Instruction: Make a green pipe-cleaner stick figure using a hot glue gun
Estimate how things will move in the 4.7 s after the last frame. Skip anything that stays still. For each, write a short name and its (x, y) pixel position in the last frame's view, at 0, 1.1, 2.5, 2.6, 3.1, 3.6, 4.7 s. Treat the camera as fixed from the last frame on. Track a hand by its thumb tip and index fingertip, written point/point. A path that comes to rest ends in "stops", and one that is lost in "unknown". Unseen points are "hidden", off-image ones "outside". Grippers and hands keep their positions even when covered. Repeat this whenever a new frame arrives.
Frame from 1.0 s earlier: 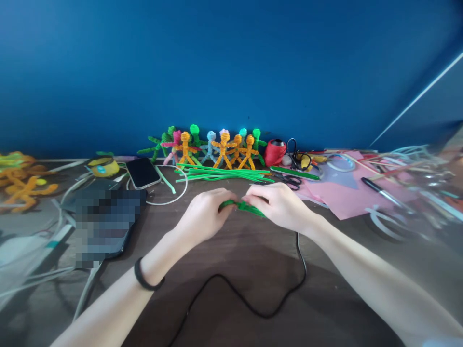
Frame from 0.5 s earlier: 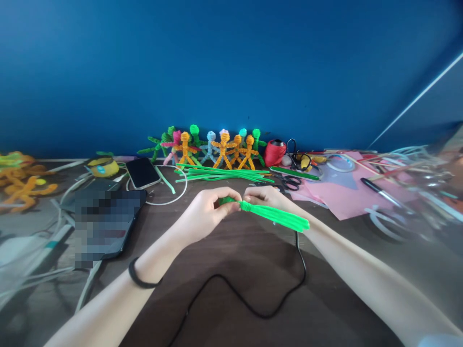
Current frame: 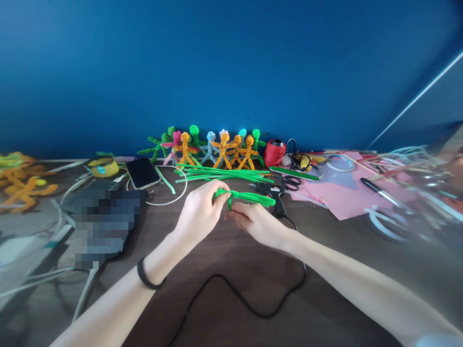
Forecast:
green pipe-cleaner bundle figure: (245, 197) (256, 202) (253, 215) (257, 221) (261, 212) (247, 200) (262, 214)
left hand: (227, 194)/(228, 195) (232, 197)/(233, 199) (232, 209)/(237, 207) (236, 212)/(240, 209) (233, 205)/(239, 202) (227, 200)/(231, 196) (238, 206)/(241, 200)
right hand: (229, 214)/(230, 224) (238, 202)/(234, 208) (240, 197)/(246, 210) (239, 198)/(246, 209) (241, 200)/(244, 214) (230, 213)/(235, 227) (245, 194)/(252, 204)

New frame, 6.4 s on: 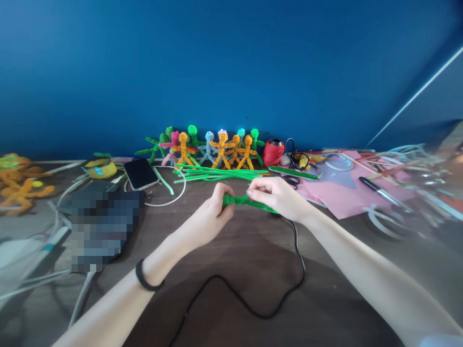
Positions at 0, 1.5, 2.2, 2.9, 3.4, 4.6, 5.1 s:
green pipe-cleaner bundle figure: (247, 201) (251, 192) (246, 191) (245, 197) (245, 198) (255, 211) (257, 215)
left hand: (231, 205)/(232, 200) (227, 196)/(225, 192) (230, 206)/(232, 201) (231, 198)/(229, 197) (233, 197)/(231, 199) (227, 210)/(238, 202) (232, 211)/(235, 209)
right hand: (246, 193)/(253, 202) (235, 199)/(236, 210) (243, 200)/(246, 211) (243, 206)/(238, 196) (244, 200)/(238, 200) (237, 207)/(247, 208) (234, 211)/(245, 212)

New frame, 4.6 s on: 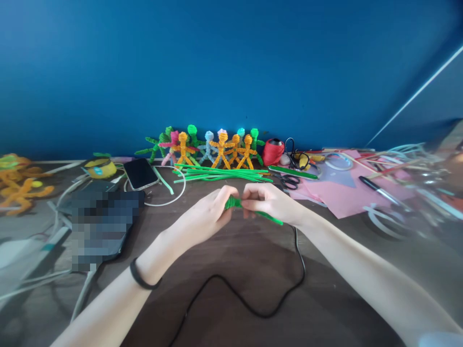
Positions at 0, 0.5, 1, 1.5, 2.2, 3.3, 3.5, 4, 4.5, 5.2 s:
green pipe-cleaner bundle figure: (255, 211) (257, 215) (258, 222) (236, 208) (233, 215) (238, 205) (237, 203) (235, 197) (231, 202) (213, 202)
left hand: (227, 209)/(238, 202) (232, 210)/(235, 209) (237, 215)/(231, 218) (232, 211)/(228, 212) (231, 217)/(230, 222) (230, 208)/(228, 209) (229, 207)/(229, 204) (233, 195)/(233, 193) (233, 197)/(230, 202) (218, 193)/(216, 195)
right hand: (237, 206)/(247, 208) (234, 210)/(245, 212) (235, 217)/(247, 220) (237, 209)/(238, 216) (236, 217)/(244, 228) (237, 211)/(235, 214) (238, 207)/(240, 214) (232, 198)/(232, 205) (223, 208)/(224, 218) (228, 210)/(231, 224)

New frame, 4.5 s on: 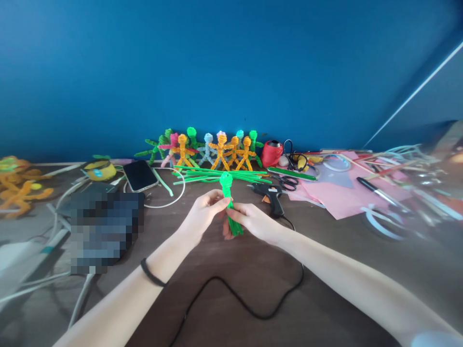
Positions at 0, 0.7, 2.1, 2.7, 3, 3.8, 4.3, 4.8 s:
green pipe-cleaner bundle figure: (230, 204) (213, 204) (203, 202) (209, 204) (210, 205) (191, 205) stops
pale green pipe cleaner: (163, 181) (163, 181) (163, 181) (163, 181) (151, 185) (215, 180) (225, 196) (224, 190)
left hand: (232, 199)/(229, 204) (217, 195)/(215, 197) (206, 191)/(205, 194) (209, 199)/(211, 202) (211, 200)/(213, 205) (196, 187)/(192, 191) (200, 187)/(200, 190) (198, 185)/(200, 188)
right hand: (223, 210)/(224, 220) (227, 212)/(231, 225) (219, 180)/(215, 178) (182, 190)/(172, 194) (172, 199)/(167, 203) (232, 183)/(235, 177) (249, 191)/(248, 191) (290, 186)/(286, 184)

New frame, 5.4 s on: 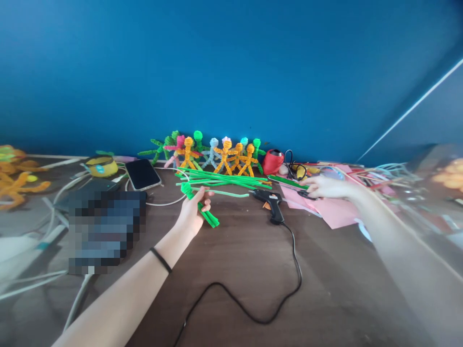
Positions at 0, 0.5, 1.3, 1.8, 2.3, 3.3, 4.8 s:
green pipe-cleaner bundle figure: (201, 207) (179, 190) (199, 200) (204, 202) (197, 197) stops
pale green pipe cleaner: (226, 194) (207, 168) (231, 178) (237, 181) (223, 184) (233, 181) (236, 183)
black-handled scissors: (301, 191) (270, 187) (229, 196) (231, 195) (235, 197) stops
left hand: (207, 187)/(207, 190) (180, 169)/(182, 170) (207, 178)/(211, 177) (216, 183)/(217, 182) (211, 180)/(209, 175) (208, 179)/(208, 180) (210, 181)/(210, 184)
right hand: (313, 196)/(298, 190) (261, 200)/(266, 184) (218, 200)/(221, 203) (221, 199)/(224, 204) (223, 198)/(228, 203) (227, 197)/(229, 201) (224, 200)/(229, 204)

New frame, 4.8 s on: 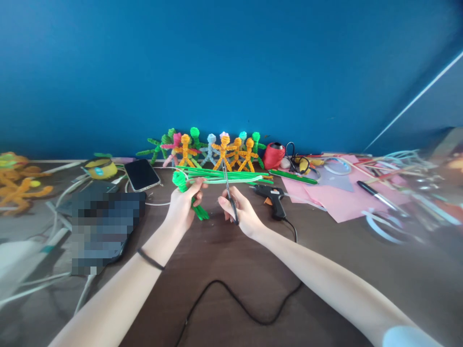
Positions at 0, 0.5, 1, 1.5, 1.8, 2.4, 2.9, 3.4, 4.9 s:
green pipe-cleaner bundle figure: (192, 199) (192, 198) (193, 199) (192, 180) (204, 184) (200, 201) (192, 199) (187, 199) (194, 204)
pale green pipe cleaner: (231, 180) (232, 178) (222, 181) (227, 180) (225, 181) (221, 185) (204, 199) (207, 200) (205, 206)
black-handled scissors: (230, 196) (231, 196) (231, 196) (232, 203) (230, 205) (226, 200) (230, 195) (239, 199) (293, 185)
left hand: (204, 179)/(204, 182) (205, 180)/(205, 183) (206, 180)/(205, 184) (207, 180)/(207, 177) (216, 188)/(213, 198) (217, 192)/(217, 199) (213, 188)/(213, 193) (208, 185)/(210, 189) (215, 191)/(212, 194)
right hand: (218, 198)/(225, 202) (218, 198)/(226, 202) (220, 200)/(227, 204) (222, 201)/(231, 205) (217, 206)/(226, 209) (217, 210)/(223, 209) (223, 196)/(221, 202) (233, 194)/(223, 206) (297, 185)/(288, 181)

